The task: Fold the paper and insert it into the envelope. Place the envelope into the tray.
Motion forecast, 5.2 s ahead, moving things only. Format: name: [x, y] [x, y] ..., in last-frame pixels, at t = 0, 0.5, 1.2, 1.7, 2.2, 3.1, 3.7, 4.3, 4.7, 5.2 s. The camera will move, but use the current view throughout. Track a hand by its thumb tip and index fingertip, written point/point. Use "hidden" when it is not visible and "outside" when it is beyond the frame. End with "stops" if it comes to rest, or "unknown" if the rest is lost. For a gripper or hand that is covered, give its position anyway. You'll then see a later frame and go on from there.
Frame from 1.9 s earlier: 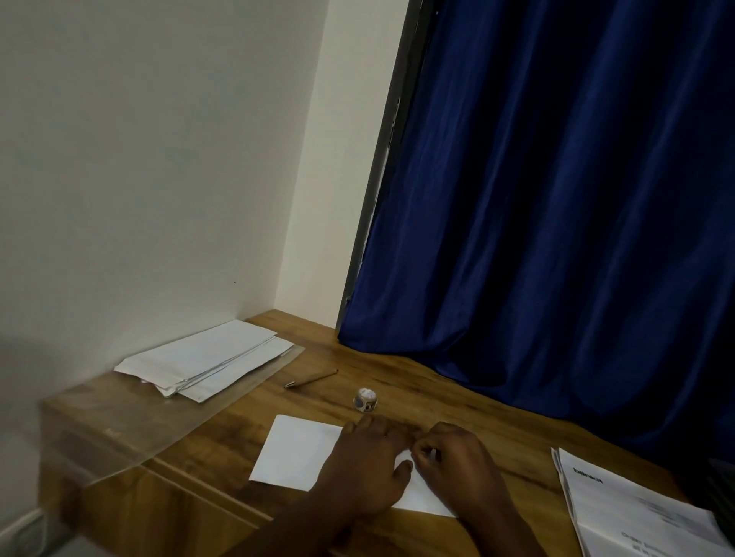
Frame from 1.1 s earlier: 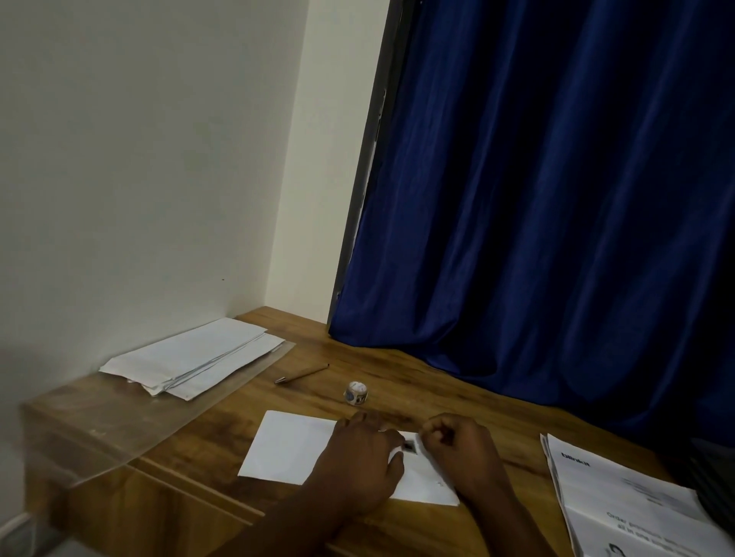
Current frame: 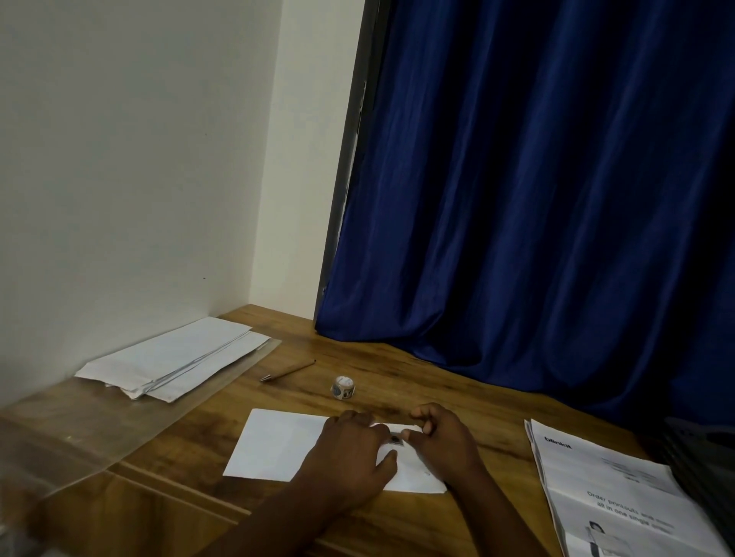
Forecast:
white envelope with stamp: [330, 450] [330, 450] [337, 448] [359, 455] [532, 422] outside outside stops
printed white paper sheet: [619, 500] [619, 500] [619, 500] [619, 500] [619, 500] [619, 500] [619, 500] [675, 550] [659, 538] [610, 497]
left hand: [397, 451]/[390, 430] [396, 449]/[393, 436] [392, 442]/[387, 392] [395, 450]/[395, 400] [420, 446]/[422, 401] [534, 485]/[511, 452] [535, 497]/[516, 466] [542, 499]/[518, 469] [539, 491]/[522, 464] [468, 430]/[478, 435]
right hand: [400, 431]/[410, 415] [396, 446]/[408, 416] [415, 408]/[412, 405] [388, 438]/[395, 430] [563, 427]/[558, 423] outside outside/[698, 545] outside outside [547, 447]/[553, 480]

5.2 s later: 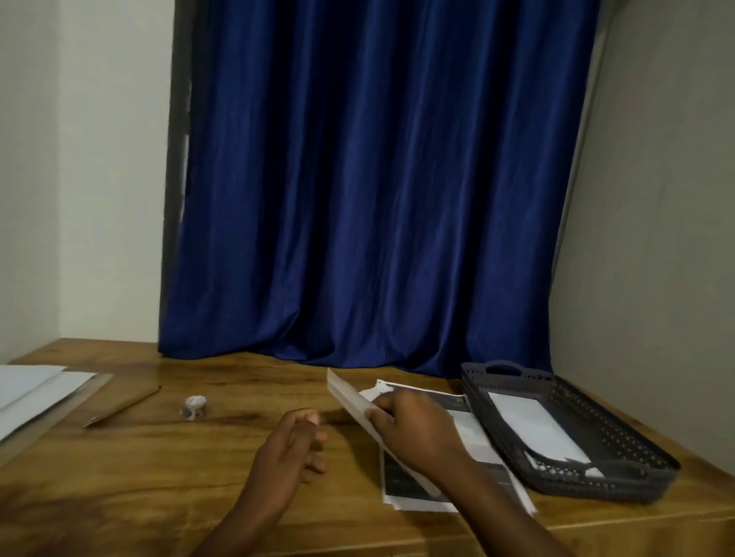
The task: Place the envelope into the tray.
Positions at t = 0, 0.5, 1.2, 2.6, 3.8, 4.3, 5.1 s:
printed white paper sheet: [396, 431] [248, 474] [236, 476] [233, 473] [259, 471] [274, 436] [262, 463]
left hand: [310, 413]/[319, 415] [164, 416]/[145, 409] [178, 476]/[176, 438] [235, 459]/[229, 427] [111, 518]/[156, 474] [219, 439]/[208, 401] [240, 480]/[251, 436]
right hand: [366, 408]/[372, 432] [181, 428]/[174, 451] [183, 479]/[202, 439] [244, 438]/[256, 412] [282, 497]/[269, 497] [309, 433]/[318, 415] [259, 498]/[245, 466]

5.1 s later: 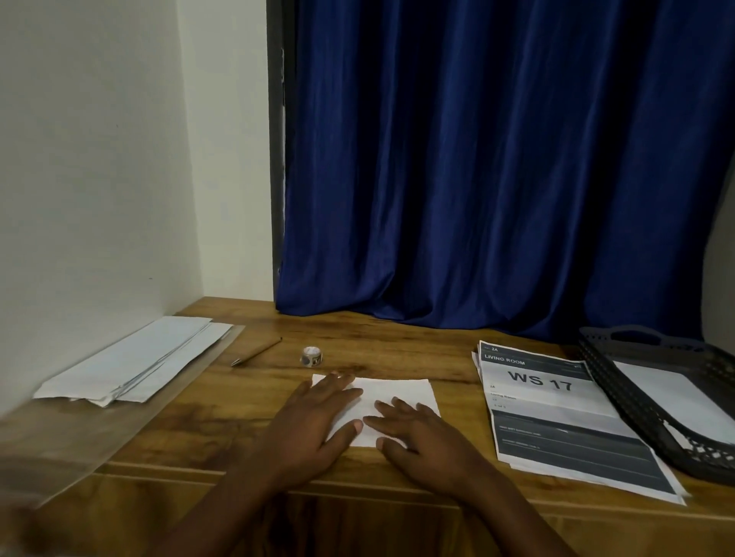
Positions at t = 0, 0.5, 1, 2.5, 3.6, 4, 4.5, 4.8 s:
printed white paper sheet: [373, 410] [372, 412] [367, 415] [366, 424] [368, 429] [359, 460] [381, 389] [364, 413]
left hand: [361, 421]/[366, 384] [362, 432]/[364, 390] [366, 421]/[346, 382] [326, 420]/[310, 369] [361, 437]/[353, 396] [312, 491]/[334, 441] [283, 410]/[279, 379] [304, 425]/[301, 396]
right hand: [378, 439]/[362, 410] [345, 413]/[346, 384] [389, 409]/[407, 379] [414, 426]/[425, 383] [376, 445]/[396, 399] [385, 517]/[389, 427] [371, 364]/[370, 382] [360, 388]/[365, 386]

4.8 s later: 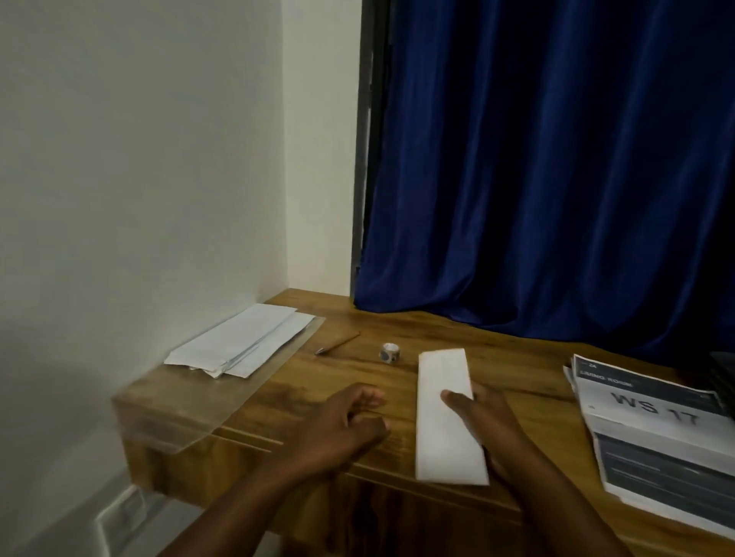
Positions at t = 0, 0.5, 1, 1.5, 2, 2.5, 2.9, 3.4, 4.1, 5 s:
printed white paper sheet: [448, 416] [448, 418] [447, 413] [447, 412] [447, 412] [450, 430] [537, 477] [523, 475] [530, 484] [517, 472]
plain white envelope: [232, 335] [232, 335] [254, 323] [254, 324] [253, 261] [357, 272] [410, 408] [393, 422] [404, 419] [398, 407]
left hand: [391, 419]/[387, 390] [271, 330]/[259, 318] [252, 338]/[231, 341] [248, 325]/[235, 324] [224, 260]/[234, 262] [353, 319]/[349, 314] [423, 431]/[428, 435] [494, 469]/[479, 367] [496, 485]/[488, 376] [490, 462]/[480, 374]
right hand: [446, 389]/[449, 388] [441, 396]/[458, 382] [439, 398]/[457, 382] [439, 400]/[456, 385] [437, 398]/[462, 357] [442, 390]/[435, 391] [495, 413]/[490, 426] [493, 414]/[504, 427] [481, 427]/[482, 430] [491, 421]/[490, 421]

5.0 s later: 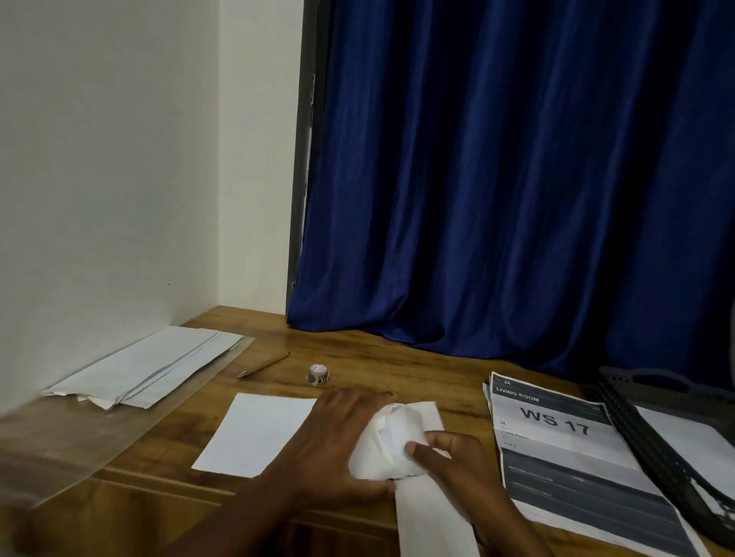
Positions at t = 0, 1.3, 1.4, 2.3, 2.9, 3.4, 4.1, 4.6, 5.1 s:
printed white paper sheet: [430, 494] [464, 442] [460, 442] [410, 442] [393, 436] hidden hidden hidden hidden
plain white envelope: [301, 438] [286, 438] [287, 438] [284, 441] [289, 438] [293, 444] [287, 451] stops
left hand: [400, 487]/[396, 397] [397, 479]/[384, 386] [398, 478]/[384, 386] [392, 477]/[381, 383] [393, 476]/[382, 387] [395, 459]/[382, 386] [373, 451]/[374, 414] [381, 455]/[384, 418] [386, 466]/[375, 415]
right hand: [407, 443]/[408, 443] [422, 435]/[426, 399] [415, 435]/[421, 394] [443, 420]/[453, 446] [397, 433]/[393, 444] [390, 419]/[382, 425] [405, 462]/[384, 429] [394, 480]/[371, 448] [388, 456]/[373, 432]

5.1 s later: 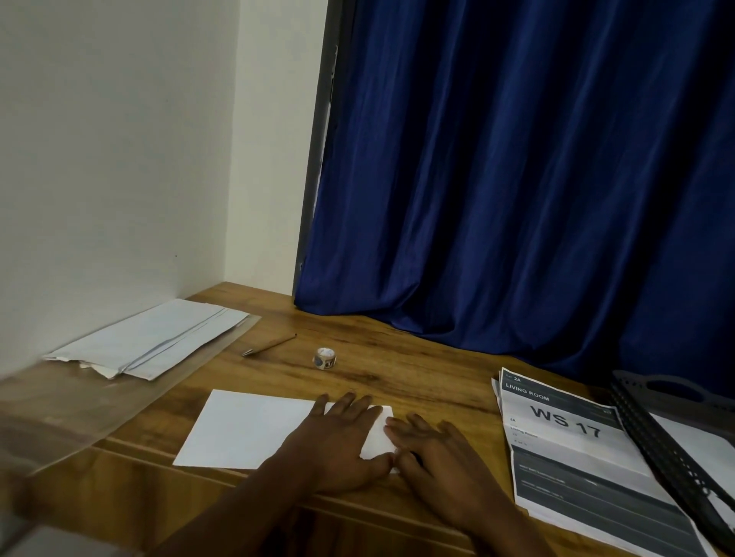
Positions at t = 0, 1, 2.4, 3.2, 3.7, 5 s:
plain white envelope: [289, 433] [310, 442] [360, 427] [351, 425] stops
small roll of stamps: [324, 358] [324, 358] [324, 358] [324, 358] [330, 353] [379, 405]
left hand: [393, 456]/[383, 403] [277, 508]/[291, 409] [306, 397]/[313, 379] [341, 375]/[312, 350] [348, 363]/[335, 354] [393, 427]/[385, 375]
right hand: [396, 446]/[380, 420] [370, 518]/[382, 438] [433, 427]/[430, 410] [425, 444]/[426, 404] [427, 441]/[425, 401] [398, 416]/[392, 412]

